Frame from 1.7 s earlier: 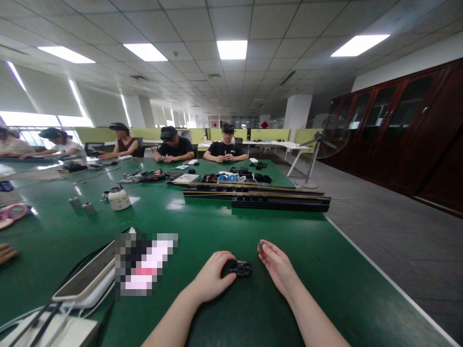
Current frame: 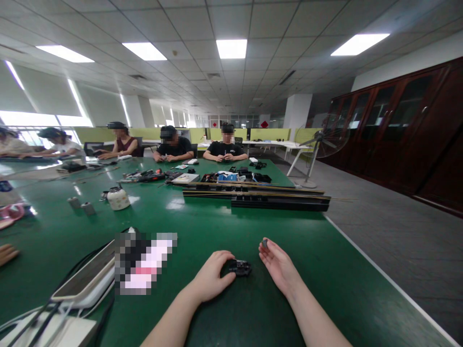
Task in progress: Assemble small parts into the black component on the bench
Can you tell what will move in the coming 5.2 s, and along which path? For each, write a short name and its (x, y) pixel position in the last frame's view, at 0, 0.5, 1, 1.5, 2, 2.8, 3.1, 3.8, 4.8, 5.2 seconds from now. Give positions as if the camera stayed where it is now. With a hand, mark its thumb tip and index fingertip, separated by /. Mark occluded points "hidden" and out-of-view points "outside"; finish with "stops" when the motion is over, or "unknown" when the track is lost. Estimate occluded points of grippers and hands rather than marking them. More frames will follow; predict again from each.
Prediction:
small silver metal part: (265, 241) (264, 241) (262, 242) (258, 244) (250, 249) (240, 264) stops
right hand: (267, 242)/(266, 240) (266, 243)/(266, 240) (265, 244)/(264, 240) (262, 245)/(261, 241) (252, 253)/(251, 246) (243, 269)/(241, 262) (241, 274)/(239, 268) (245, 280)/(239, 264) (247, 278)/(240, 259) (246, 272)/(241, 258)

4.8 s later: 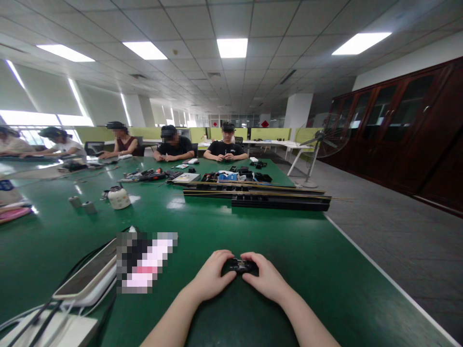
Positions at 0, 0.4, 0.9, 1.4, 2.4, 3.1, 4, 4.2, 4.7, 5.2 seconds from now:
right hand: (247, 277)/(240, 258) (246, 272)/(242, 258) (245, 276)/(240, 259) (246, 274)/(241, 257) (246, 272)/(242, 256) (247, 274)/(241, 256) (242, 277)/(239, 263) (242, 277)/(238, 268) (244, 276)/(240, 268) (244, 271)/(241, 263)

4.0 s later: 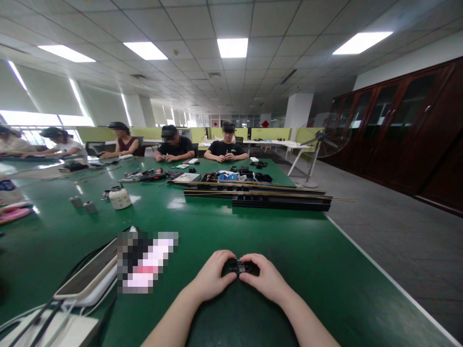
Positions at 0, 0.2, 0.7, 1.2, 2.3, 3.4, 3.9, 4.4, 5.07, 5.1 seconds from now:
small silver metal part: (242, 268) (242, 269) (242, 268) (242, 264) (253, 250) (260, 244) stops
right hand: (243, 277)/(240, 263) (243, 277)/(239, 268) (245, 277)/(241, 268) (245, 271)/(242, 263) (253, 253)/(253, 247) (263, 246)/(261, 242) stops

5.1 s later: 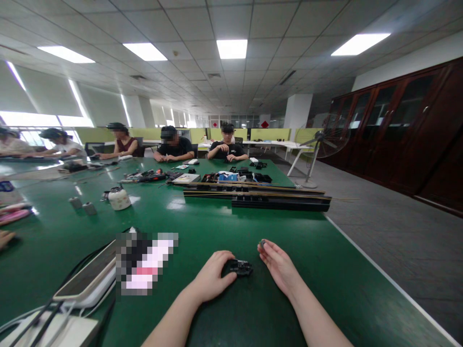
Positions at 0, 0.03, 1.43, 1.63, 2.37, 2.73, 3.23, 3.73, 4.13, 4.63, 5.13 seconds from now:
small silver metal part: (262, 243) (262, 243) (245, 257) (242, 266) (242, 269) (241, 268) (242, 265) (242, 269) stops
right hand: (265, 244)/(263, 242) (265, 244)/(263, 242) (245, 261)/(244, 254) (242, 272)/(239, 264) (243, 275)/(239, 268) (249, 269)/(244, 253) (259, 249)/(257, 244) (260, 248)/(259, 244) (260, 248)/(259, 244) (245, 269)/(243, 261) (244, 275)/(239, 269)

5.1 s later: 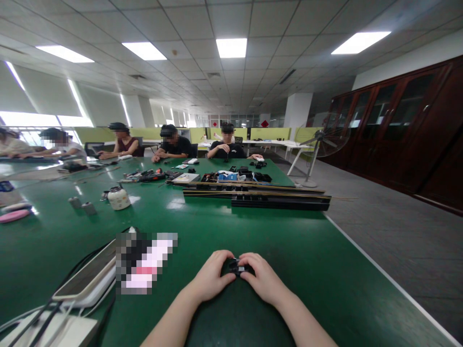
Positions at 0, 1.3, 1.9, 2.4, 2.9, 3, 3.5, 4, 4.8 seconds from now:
small silver metal part: (241, 268) (241, 268) (239, 263) (237, 261) (238, 267) (239, 267) (239, 268) (244, 257) (258, 244)
left hand: (231, 277)/(235, 260) (230, 275)/(235, 260) (229, 270)/(233, 255) (227, 268)/(230, 255) (228, 272)/(234, 257) stops
right hand: (244, 274)/(238, 269) (245, 278)/(238, 268) (251, 258)/(249, 250) (261, 251)/(261, 242) (257, 248)/(257, 245) (249, 255)/(248, 252) (241, 275)/(237, 268) (245, 260)/(243, 253) (260, 245)/(260, 240)

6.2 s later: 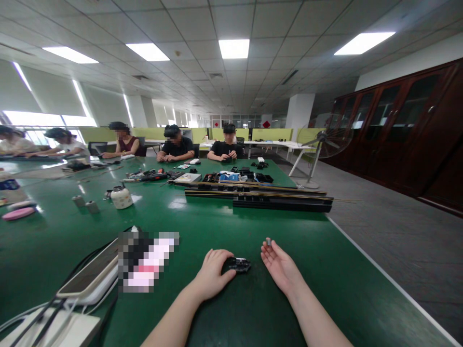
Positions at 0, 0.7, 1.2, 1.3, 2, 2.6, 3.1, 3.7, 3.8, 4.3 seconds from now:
small silver metal part: (268, 241) (268, 241) (265, 241) (262, 242) (245, 255) (240, 264) (241, 267) (240, 266) (240, 266) (239, 261)
right hand: (271, 241)/(269, 240) (270, 242)/(270, 241) (267, 244)/(266, 240) (265, 244)/(265, 240) (246, 259)/(246, 253) (242, 271)/(239, 265) (243, 271)/(236, 265) (246, 275)/(241, 257) (248, 275)/(241, 257) (258, 264)/(249, 253)

